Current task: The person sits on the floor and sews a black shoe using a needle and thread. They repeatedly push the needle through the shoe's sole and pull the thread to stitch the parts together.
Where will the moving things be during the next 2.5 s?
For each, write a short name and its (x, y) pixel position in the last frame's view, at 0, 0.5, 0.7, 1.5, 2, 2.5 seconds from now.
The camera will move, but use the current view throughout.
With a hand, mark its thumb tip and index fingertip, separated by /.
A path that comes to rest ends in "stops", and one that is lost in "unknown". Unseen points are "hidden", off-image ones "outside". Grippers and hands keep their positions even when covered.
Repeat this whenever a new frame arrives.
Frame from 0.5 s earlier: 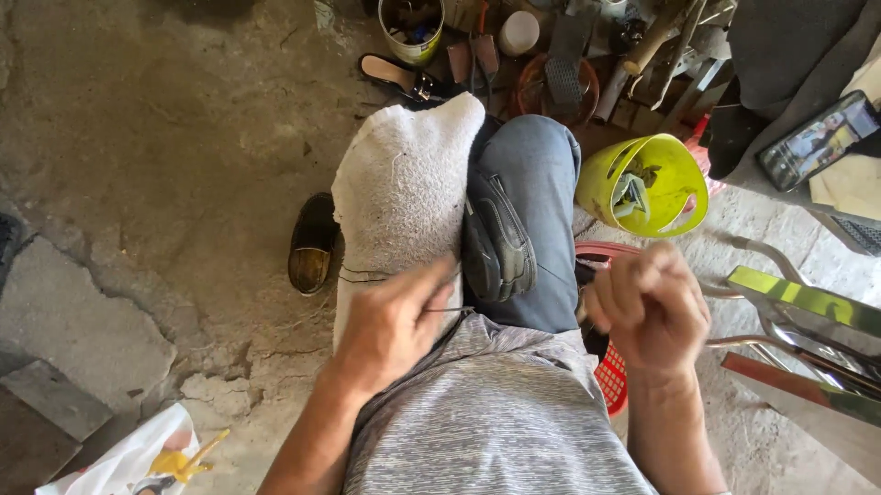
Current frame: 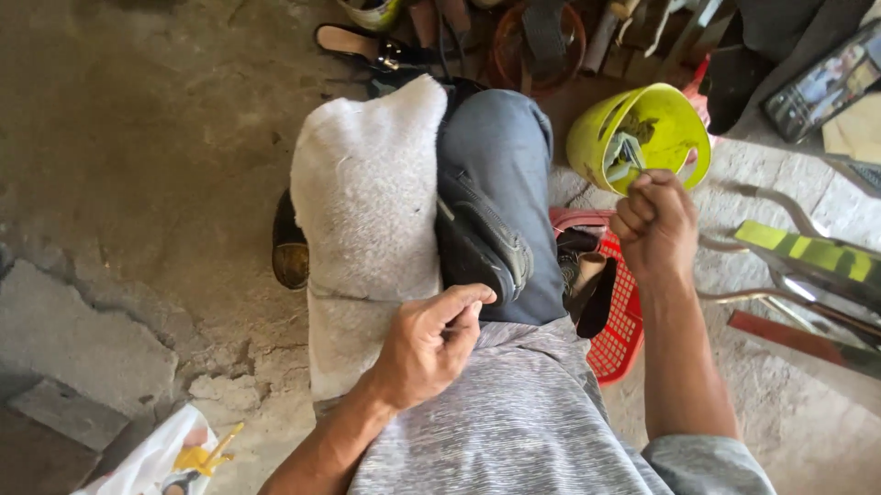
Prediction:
black shoe: (483, 247) (483, 247) (483, 247) (518, 288) (548, 281) (527, 255)
metal sewing needle with black thread: (415, 325) (422, 326) (424, 326) (610, 286) (656, 285) (533, 291)
left hand: (474, 313)/(494, 301) (480, 302)/(494, 296) (453, 312)/(466, 304) (566, 343)/(589, 293) (607, 324)/(647, 291) (474, 344)/(520, 299)
right hand: (644, 187)/(646, 185) (590, 214)/(582, 201) (504, 327)/(523, 253) (640, 272)/(615, 263) (684, 284)/(638, 232) (578, 302)/(550, 278)

